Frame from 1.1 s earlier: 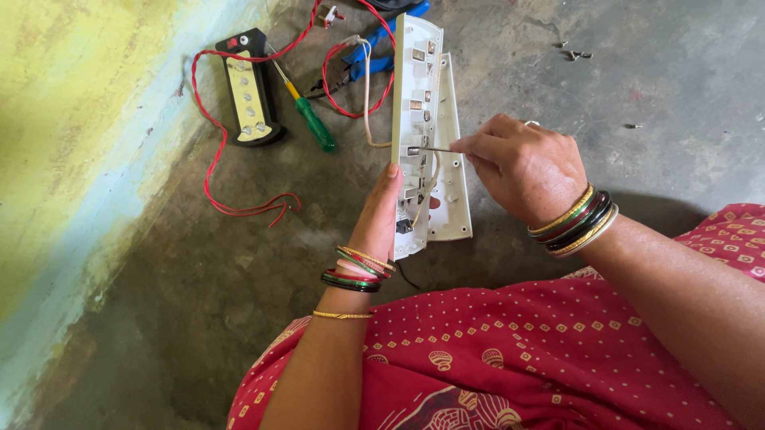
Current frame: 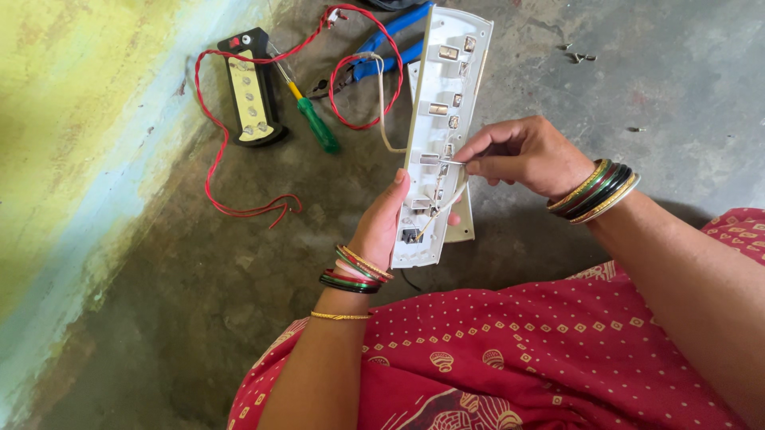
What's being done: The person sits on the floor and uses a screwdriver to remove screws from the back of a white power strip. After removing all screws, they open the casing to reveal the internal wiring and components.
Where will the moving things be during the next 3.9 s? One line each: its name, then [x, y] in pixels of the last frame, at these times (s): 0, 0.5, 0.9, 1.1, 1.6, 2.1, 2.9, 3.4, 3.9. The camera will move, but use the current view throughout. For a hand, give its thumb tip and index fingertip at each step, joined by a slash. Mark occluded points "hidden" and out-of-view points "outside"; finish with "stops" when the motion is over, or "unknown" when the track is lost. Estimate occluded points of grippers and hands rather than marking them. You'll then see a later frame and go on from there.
white power strip casing with sockets: [439, 137] [440, 138] [441, 137] [440, 138] [428, 142] [412, 138] [425, 149] [429, 153] [447, 153]
small thin screwdriver: [464, 165] [461, 168] [462, 166] [462, 166] [478, 149] [527, 134] [475, 118] [471, 123] [483, 147]
small metal socket contact: [430, 159] [432, 160] [435, 158] [436, 159] [459, 147] [508, 145] hidden hidden hidden
left hand: [398, 173]/[443, 173] [401, 173]/[443, 173] [399, 174]/[445, 177] [400, 174]/[442, 175] [391, 172]/[438, 173] [383, 165]/[422, 157] [398, 175]/[422, 153] [406, 176]/[428, 163] [438, 197]/[426, 169]
right hand: [472, 170]/[461, 161] [467, 172]/[459, 166] [472, 172]/[461, 166] [471, 171]/[462, 167] [486, 154]/[479, 148] [556, 125]/[529, 130] [493, 123]/[487, 116] [491, 128]/[487, 124] [494, 145]/[493, 146]

